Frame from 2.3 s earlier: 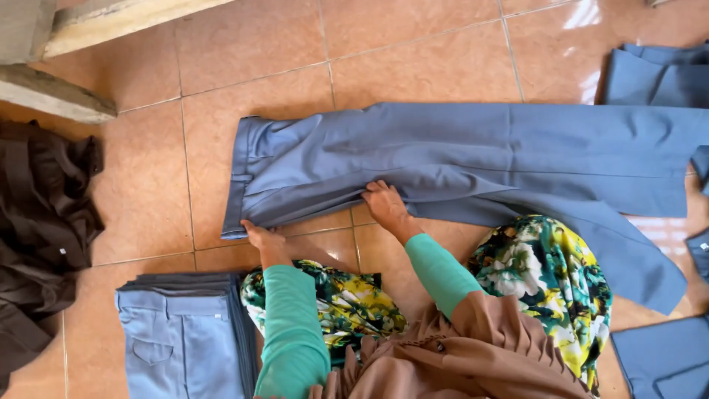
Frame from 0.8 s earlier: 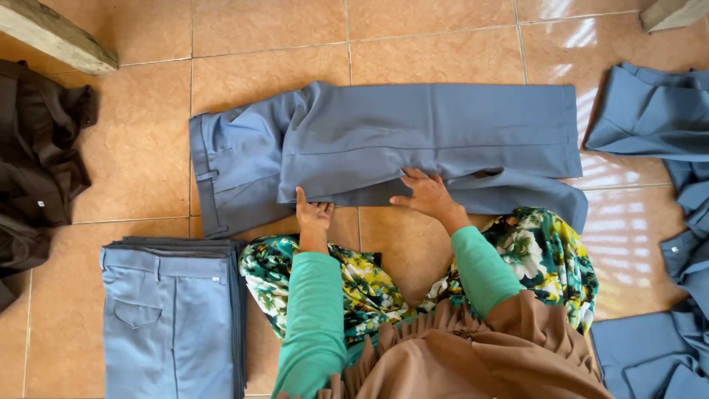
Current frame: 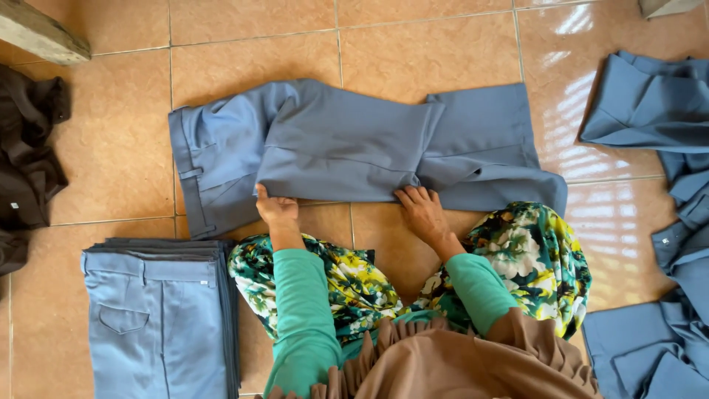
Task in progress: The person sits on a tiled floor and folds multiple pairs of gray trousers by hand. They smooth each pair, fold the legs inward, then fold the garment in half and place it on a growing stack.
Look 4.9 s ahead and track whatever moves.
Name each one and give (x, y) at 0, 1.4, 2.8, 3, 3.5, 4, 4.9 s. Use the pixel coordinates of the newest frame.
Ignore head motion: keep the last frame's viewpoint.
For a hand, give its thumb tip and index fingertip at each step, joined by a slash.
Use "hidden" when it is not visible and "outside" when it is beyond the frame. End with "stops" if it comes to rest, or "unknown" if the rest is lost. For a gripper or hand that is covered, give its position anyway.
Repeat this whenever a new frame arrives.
blue-gray trousers: (360, 150) (322, 141) (320, 163) (324, 162) (344, 158) (321, 140) (326, 150)
left hand: (257, 187)/(273, 184) (295, 176)/(303, 189) (290, 178)/(296, 186) (293, 180)/(300, 186) (340, 186)/(346, 190) (236, 164)/(238, 169) (356, 202)/(356, 196)
right hand: (403, 205)/(397, 192) (474, 139)/(475, 142) (462, 184)/(488, 179) (459, 182)/(472, 183) (537, 179)/(566, 157) (492, 143)/(506, 116) (503, 165)/(510, 145)

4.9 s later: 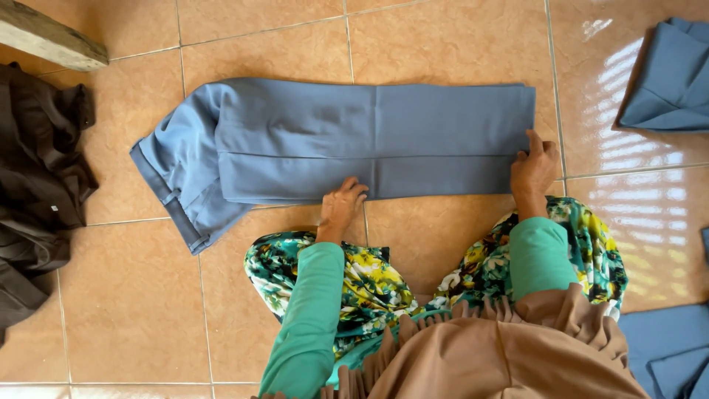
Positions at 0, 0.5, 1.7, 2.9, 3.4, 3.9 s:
left hand: (365, 197)/(365, 190) (370, 190)/(360, 200) (323, 185)/(310, 190) (421, 148)/(420, 123) (354, 115)/(348, 93) (372, 123)/(373, 103)
right hand: (522, 153)/(529, 132) (515, 135)/(529, 107) (510, 146)/(526, 117) (424, 146)/(429, 122) (505, 131)/(516, 114) (504, 132)/(516, 112)

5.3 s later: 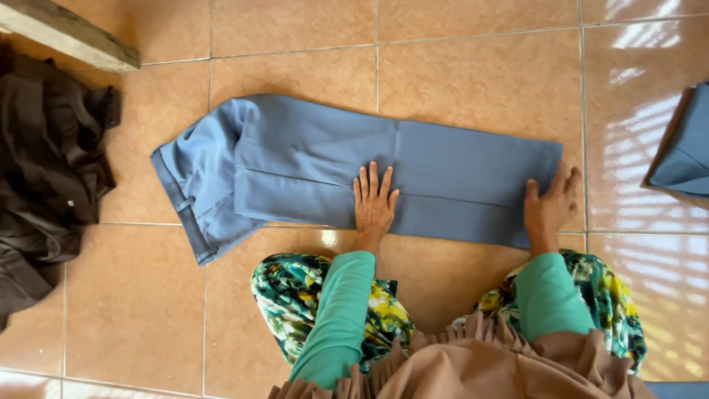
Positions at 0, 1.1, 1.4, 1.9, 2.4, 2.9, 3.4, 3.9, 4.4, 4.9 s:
blue-gray trousers: (354, 172) (452, 200) (372, 197) (369, 194) (369, 195) (369, 198) (400, 189) (427, 193) (424, 195) (422, 185)
left hand: (398, 189)/(390, 167) (512, 255)/(513, 234) (404, 191)/(418, 188) (389, 210)/(376, 197) (428, 214)/(426, 192) (429, 212)/(424, 189) (436, 204)/(426, 181) (315, 134)/(308, 123) (285, 129)/(283, 131) (286, 177)/(265, 178)
right hand: (531, 184)/(564, 161) (677, 171)/(677, 145) (447, 182)/(467, 147) (464, 206)/(474, 186) (434, 206)/(437, 186) (444, 204)/(452, 182) (495, 192)/(497, 170) (430, 126)/(428, 121) (390, 137)/(391, 133) (424, 145)/(425, 131)

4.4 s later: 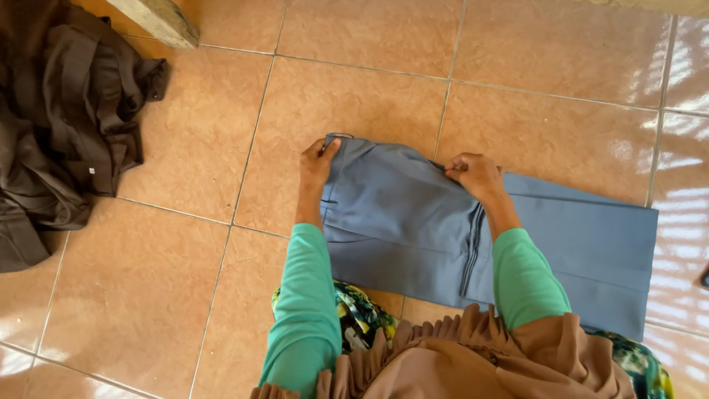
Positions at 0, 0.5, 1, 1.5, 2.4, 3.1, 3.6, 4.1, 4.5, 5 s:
blue-gray trousers: (471, 238) (471, 228) (458, 225) (456, 216) (504, 254) (453, 241) (444, 237) stops
left hand: (338, 139)/(335, 141) (324, 187)/(301, 183) (312, 193)/(293, 182) (461, 269)/(458, 249) (485, 318)/(491, 284) (407, 245)/(383, 241) (373, 262)/(352, 233) (402, 253)/(392, 232) (444, 239)/(435, 218) (456, 215)/(457, 191)
right hand: (447, 171)/(448, 167) (485, 188)/(491, 175) (483, 248)/(488, 228) (594, 283)/(601, 273) outside (459, 267)/(465, 247) (506, 284)/(514, 268) (483, 274)/(495, 252) (449, 237)/(457, 217) (458, 207)/(466, 186)

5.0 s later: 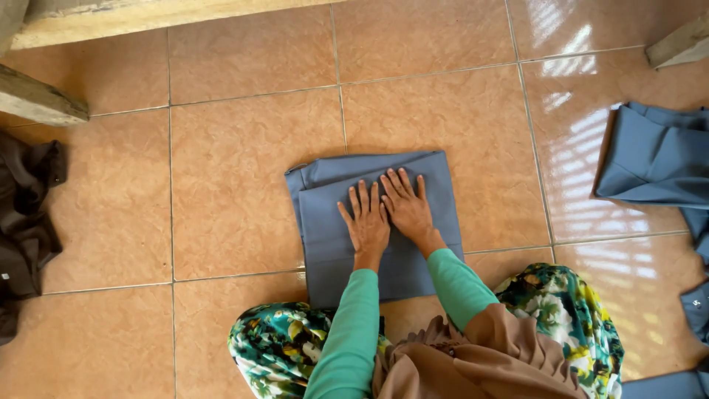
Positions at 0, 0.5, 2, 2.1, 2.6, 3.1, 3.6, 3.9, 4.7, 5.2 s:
blue-gray trousers: (379, 227) (377, 224) (361, 284) (351, 312) (397, 233) (374, 247) (246, 286) (78, 398) (140, 381) outside
left hand: (381, 204)/(374, 183) (329, 214)/(305, 200) (324, 296)/(307, 283) (331, 287)/(296, 281) (433, 293)/(423, 308) (375, 288)/(357, 280) (217, 318)/(214, 300) outside outside (175, 356)/(141, 363)
right hand: (382, 196)/(382, 175) (422, 179)/(434, 156) (419, 296)/(407, 273) (404, 308)/(402, 304) (434, 263)/(439, 245) (430, 244)/(431, 236) (341, 191)/(351, 176) (170, 267)/(181, 232) (218, 299)/(209, 276) (194, 329)/(172, 309)

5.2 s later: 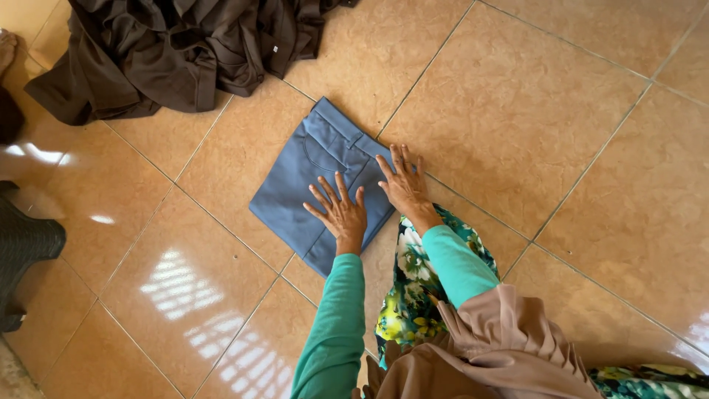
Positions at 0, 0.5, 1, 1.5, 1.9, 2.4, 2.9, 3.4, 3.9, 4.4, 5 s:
blue-gray trousers: (323, 186) (355, 192) (355, 192) (355, 192) hidden hidden hidden hidden hidden hidden hidden
left hand: (361, 188)/(336, 174) (464, 175)/(444, 149) (546, 197)/(547, 168) (635, 252)/(643, 223) outside outside outside outside outside outside outside
right hand: (381, 182)/(378, 156) (476, 185)/(487, 158) (569, 217)/(596, 194) (686, 299)/outside outside outside outside outside outside outside outside

